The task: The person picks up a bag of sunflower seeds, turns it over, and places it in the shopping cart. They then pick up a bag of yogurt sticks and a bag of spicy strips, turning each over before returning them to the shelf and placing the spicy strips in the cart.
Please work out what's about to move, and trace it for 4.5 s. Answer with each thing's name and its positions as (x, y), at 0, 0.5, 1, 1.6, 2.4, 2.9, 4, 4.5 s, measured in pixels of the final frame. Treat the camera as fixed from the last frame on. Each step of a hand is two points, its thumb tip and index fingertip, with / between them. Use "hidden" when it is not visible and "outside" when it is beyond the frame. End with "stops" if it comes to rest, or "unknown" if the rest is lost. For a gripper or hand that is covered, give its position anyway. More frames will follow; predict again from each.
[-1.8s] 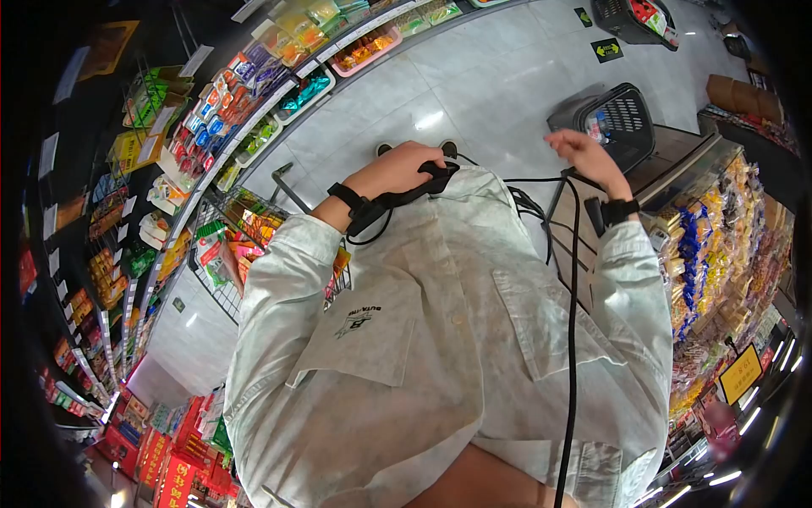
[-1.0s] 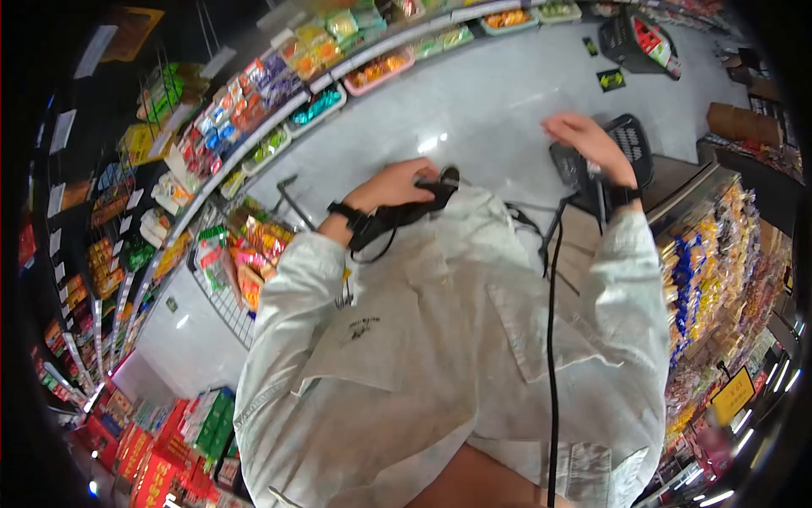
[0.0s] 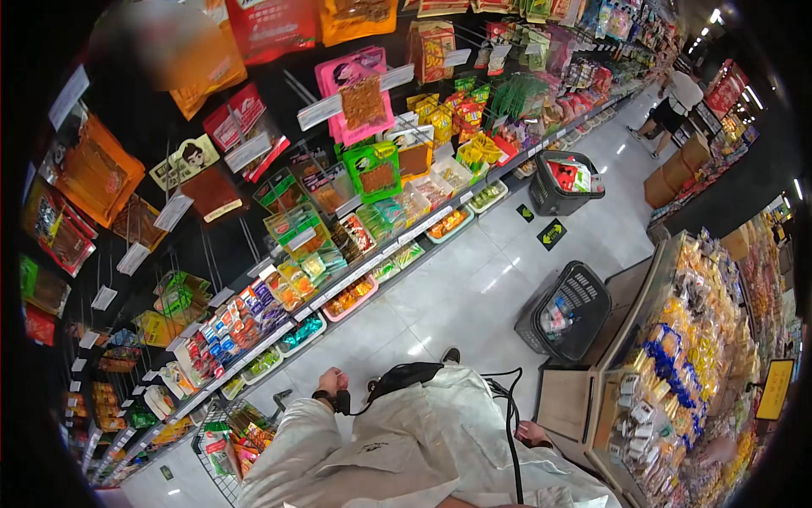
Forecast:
red and tan sunflower seed bag: (247, 458) (247, 458) (247, 458) (247, 458) (247, 458) (273, 493) (281, 485) (222, 500)
left hand: (336, 368)/(341, 372) (360, 362)/(364, 363) (353, 421)/(359, 422) (347, 474)/(350, 470) (304, 499)/(306, 496) (300, 500)/(302, 495) (305, 481)/(310, 485) (240, 494)/(241, 497)
right hand: (522, 420)/(515, 424) (548, 338)/(547, 345) (521, 322)/(520, 326) (475, 333)/(478, 337) (358, 329)/(363, 326) (372, 340)/(379, 339) (411, 339)/(418, 336) (361, 302)/(360, 302)

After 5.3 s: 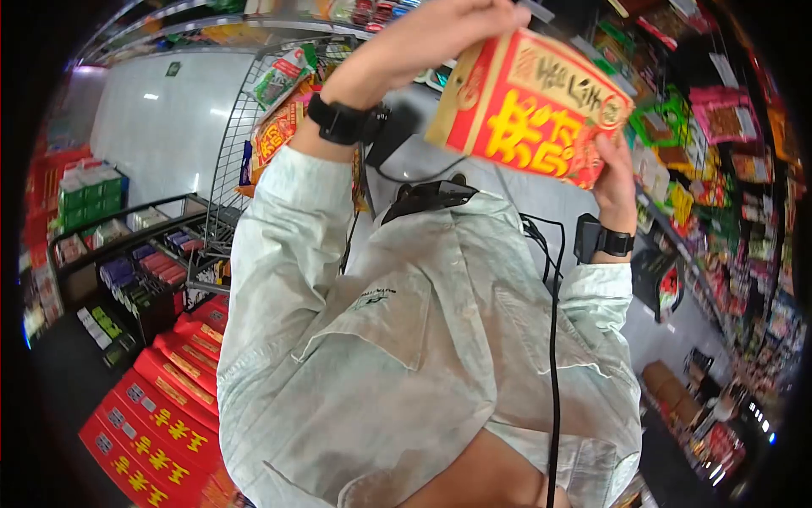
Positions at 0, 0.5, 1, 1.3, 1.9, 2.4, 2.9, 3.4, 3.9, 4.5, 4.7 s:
red and tan sunflower seed bag: (533, 108) (630, 207) (673, 255) (688, 277) (720, 289) (733, 287) (750, 280) (755, 267) (756, 257) (755, 260) (758, 271)
left hand: (519, 25)/(517, 29) (609, 144)/(614, 141) (667, 282)/(678, 250) (689, 314)/(700, 284) (731, 300)/(739, 279) (723, 303)/(730, 294) (743, 303)/(747, 290) (748, 289)/(753, 276) (751, 278)/(756, 263) (751, 290)/(755, 275) (754, 295)/(758, 279)
right hand: (600, 135)/(592, 108) (658, 282)/(659, 245) (680, 324)/(686, 294) (683, 338)/(689, 313) (706, 336)/(708, 324) (724, 325)/(726, 319) (739, 316)/(743, 309) (745, 302)/(748, 295) (750, 290)/(754, 280) stops

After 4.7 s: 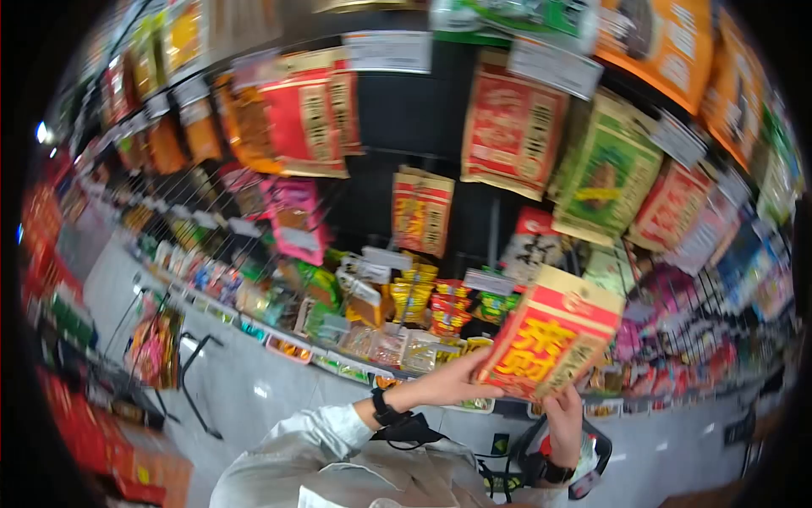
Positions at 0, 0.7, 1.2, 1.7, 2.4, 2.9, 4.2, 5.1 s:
red and tan sunflower seed bag: (549, 337) (464, 328) (430, 305) (462, 339) (388, 311) (448, 375) (442, 401) (429, 400)
left hand: (501, 393)/(510, 352) (404, 385)/(419, 341) (383, 373)/(400, 336) (417, 402)/(425, 363) (387, 365)/(376, 382) (386, 369)/(419, 371) (388, 393)/(414, 397) (369, 391)/(399, 392)
right hand: (546, 398)/(551, 374) (465, 394)/(476, 368) (465, 396)/(488, 360) outside outside/(591, 496) outside/(584, 470) (545, 488)/(549, 451) (540, 506)/(544, 469)

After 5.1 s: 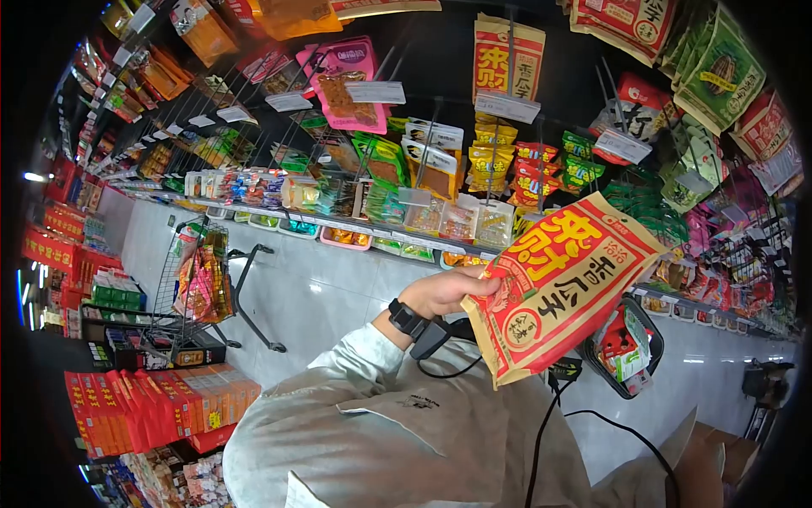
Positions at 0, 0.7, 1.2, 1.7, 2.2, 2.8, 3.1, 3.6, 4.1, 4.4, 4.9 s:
red and tan sunflower seed bag: (562, 287) (555, 291) (534, 241) (479, 202) (492, 185) (498, 153) (491, 154) (504, 102) (508, 73) (499, 84) (499, 84)
left hand: (495, 281)/(520, 277) (490, 282)/(516, 281) (481, 267)/(501, 254) (436, 247)/(445, 234) (458, 221)/(463, 209) (475, 175)/(472, 166) (473, 176)/(468, 165) (476, 128)/(468, 119) (434, 144)/(436, 140) (384, 192)/(386, 191) (286, 267)/(291, 261)
right hand: (711, 423)/(714, 379) (710, 455)/(717, 409) unknown

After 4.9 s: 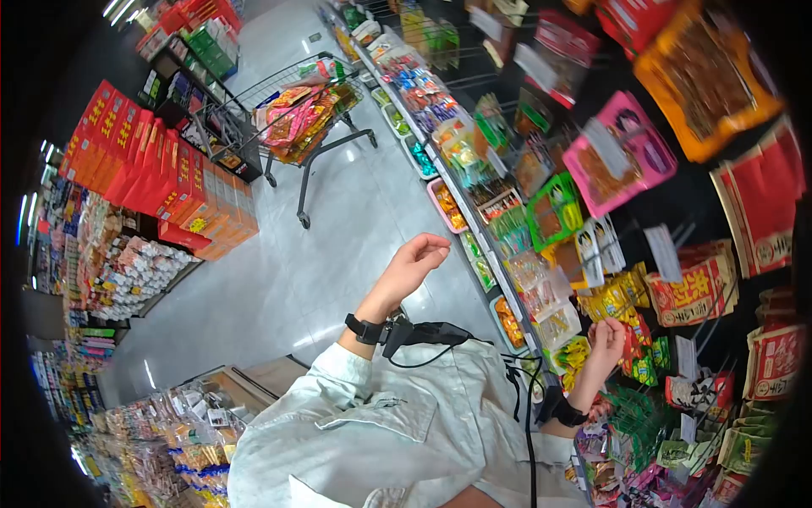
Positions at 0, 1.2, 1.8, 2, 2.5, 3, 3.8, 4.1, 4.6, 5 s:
white and pink yogurt stick bag: hidden (306, 82) (306, 82) (306, 82) (306, 82) (300, 77) (272, 42) (259, 52) (292, 116) (285, 150)
left hand: (442, 250)/(447, 245) (235, 144)/(240, 146) (262, 76)/(268, 78) (256, 63)/(261, 64) (220, 95)/(224, 98) (218, 91)/(220, 95) (266, 69)/(274, 65) (266, 80)/(282, 70) (272, 117)/(287, 111) (263, 142)/(274, 140)
right hand: (602, 323)/(604, 319) (340, 82)/(340, 81) (352, 49)/(354, 48) (339, 45)/(341, 45) (319, 64)/(319, 66) (310, 68)/(311, 71) (280, 35)/(281, 34) (261, 48)/(263, 45) (289, 112)/(310, 91) (264, 166)/(302, 136)

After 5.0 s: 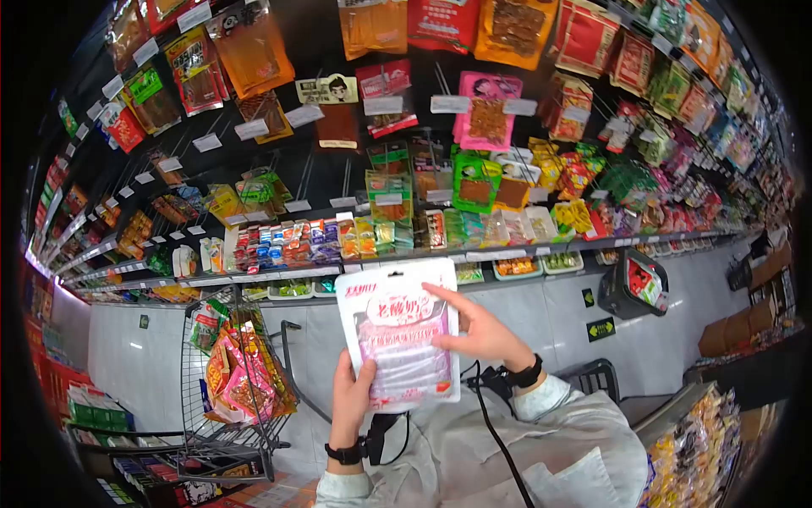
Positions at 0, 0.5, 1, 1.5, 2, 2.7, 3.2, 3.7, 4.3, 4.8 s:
white and pink yogurt stick bag: (400, 334) (465, 369) (505, 350) (563, 327) (539, 330) (419, 385) (472, 340) (572, 301) (576, 254) (595, 254)
left hand: (373, 358)/(371, 349) (424, 416)/(425, 397) (473, 397)/(472, 382) (532, 370)/(527, 361) (507, 376)/(504, 363) (399, 432)/(399, 417) (439, 394)/(436, 382) (544, 334)/(542, 326) (557, 254)/(558, 248) (581, 246)/(581, 245)
right hand: (437, 346)/(427, 289) (491, 390)/(503, 329) (550, 372)/(553, 324) (600, 334)/(598, 297) (577, 343)/(577, 300) (454, 389)/(441, 354) (516, 335)/(513, 302) (610, 306)/(620, 280) (598, 265)/(599, 250) (615, 268)/(617, 263)

